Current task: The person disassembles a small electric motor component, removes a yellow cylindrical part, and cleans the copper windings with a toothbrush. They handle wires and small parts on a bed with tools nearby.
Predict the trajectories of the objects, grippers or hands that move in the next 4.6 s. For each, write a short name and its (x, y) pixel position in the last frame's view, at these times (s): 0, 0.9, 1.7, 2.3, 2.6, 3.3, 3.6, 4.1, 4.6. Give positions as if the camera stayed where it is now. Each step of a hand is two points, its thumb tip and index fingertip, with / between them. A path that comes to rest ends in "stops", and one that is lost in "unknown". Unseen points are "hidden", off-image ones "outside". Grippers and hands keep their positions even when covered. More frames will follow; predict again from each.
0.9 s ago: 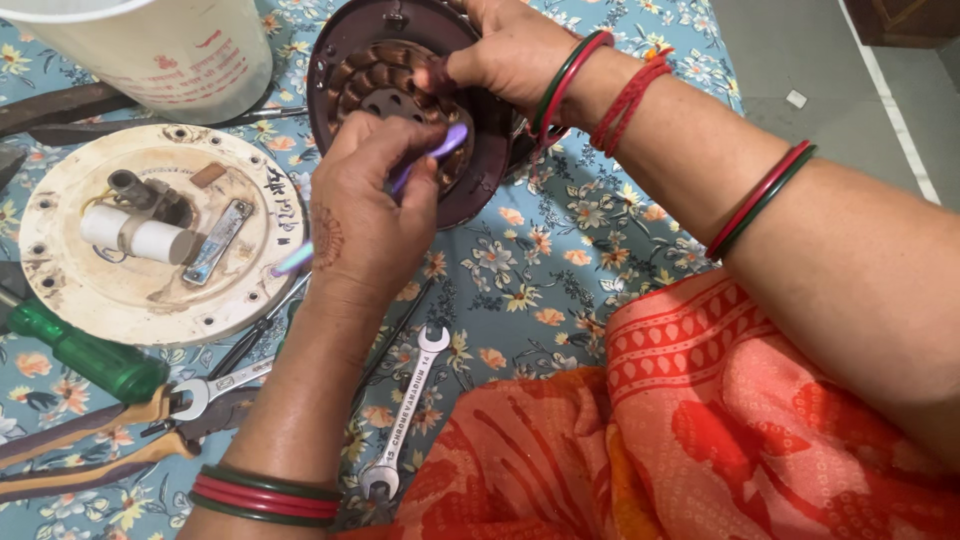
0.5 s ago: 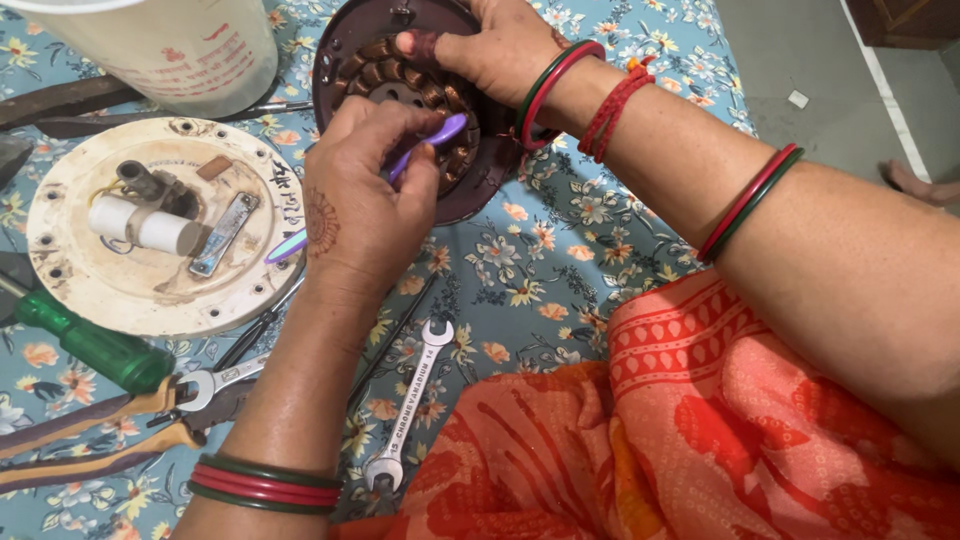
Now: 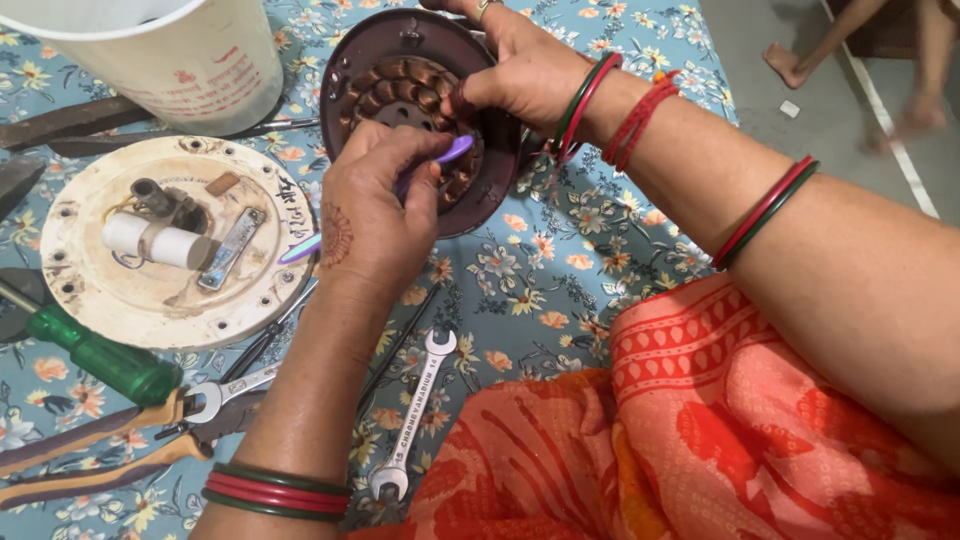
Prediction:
maroon motor housing with copper windings: (420, 117) (414, 116) (412, 120) (413, 122) (414, 121) (404, 114) (401, 117) stops
purple toothbrush: (403, 186) (398, 192) (404, 173) (394, 184) (398, 194) (388, 171) (405, 213) (407, 213) (400, 201)
left hand: (430, 169)/(444, 142) (416, 185)/(431, 158) (418, 163)/(433, 123) (411, 165)/(425, 129) (415, 183)/(427, 152) (404, 155)/(420, 119) (430, 205)/(444, 184) (432, 207)/(444, 189) (419, 189)/(437, 163)
right hand: (462, 100)/(427, 11) (415, 62)/(414, 24) (434, 92)/(422, 33) (419, 89)/(410, 41) (406, 57)/(411, 50) (433, 98)/(417, 65) (410, 54)/(439, 34) (401, 60)/(409, 50) (412, 83)/(422, 60)

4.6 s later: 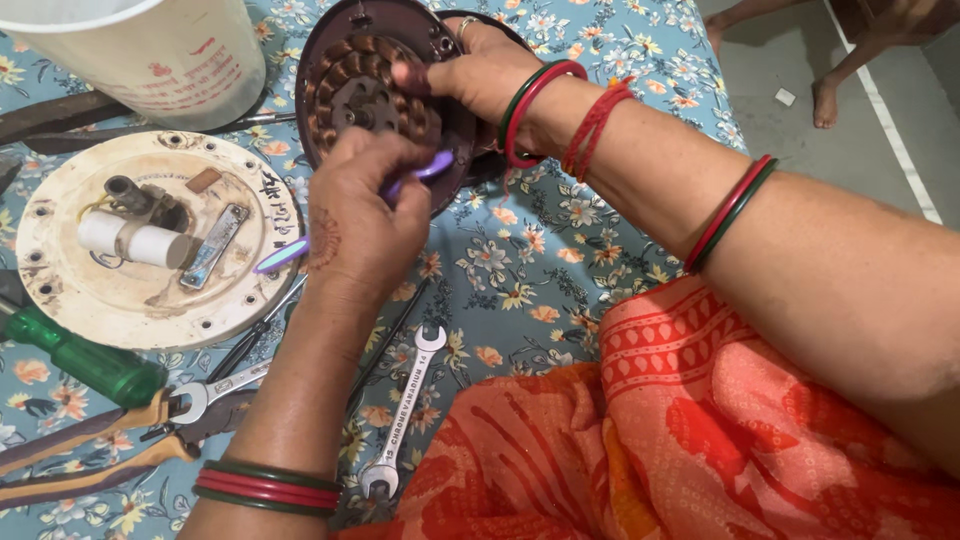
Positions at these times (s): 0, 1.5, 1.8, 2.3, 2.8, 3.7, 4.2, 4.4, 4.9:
maroon motor housing with copper windings: (384, 105) (395, 117) stops
purple toothbrush: (390, 193) (351, 183) (387, 199) (382, 199) (380, 195) (324, 179) (346, 166) (347, 173) (368, 173)
left hand: (410, 181)/(427, 155) (361, 156)/(366, 128) (404, 180)/(412, 163) (402, 182)/(409, 162) (391, 179)/(392, 154) (333, 163)/(323, 156) (343, 163)/(340, 158) (353, 173)/(347, 164) (377, 160)/(376, 141)
right hand: (401, 74)/(410, 50) (388, 81)/(391, 92) (389, 64)/(389, 77) (395, 48)/(396, 55) (396, 66)/(405, 63) (390, 77)/(395, 49) (393, 55)/(395, 55) (424, 91)/(398, 36) (409, 71)/(400, 31)

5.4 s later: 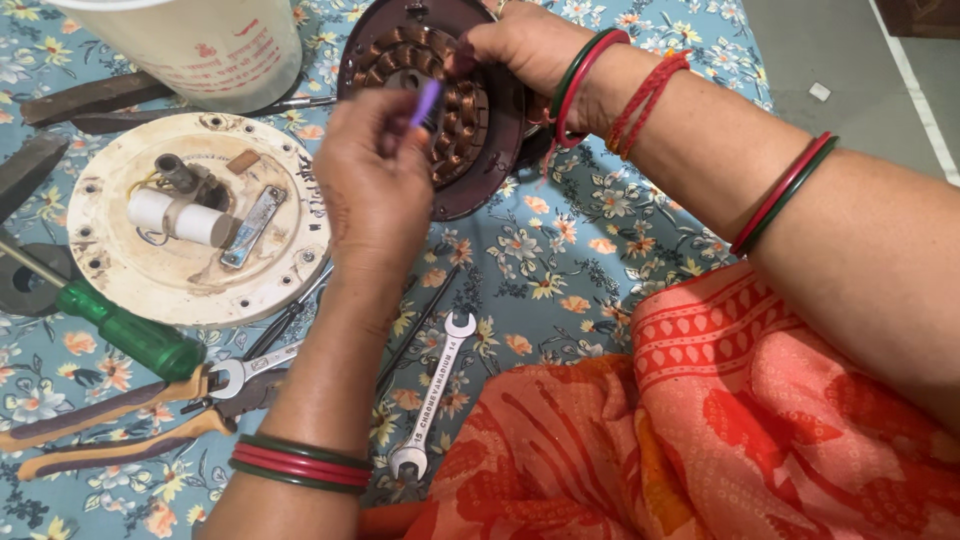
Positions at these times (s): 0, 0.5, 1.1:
purple toothbrush: (410, 135) (404, 158) (358, 113)
left hand: (416, 133)/(415, 104) (414, 137)/(416, 111) (364, 117)/(357, 82)
right hand: (456, 59)/(438, 22) (440, 21)/(439, 21) (440, 68)/(435, 35)

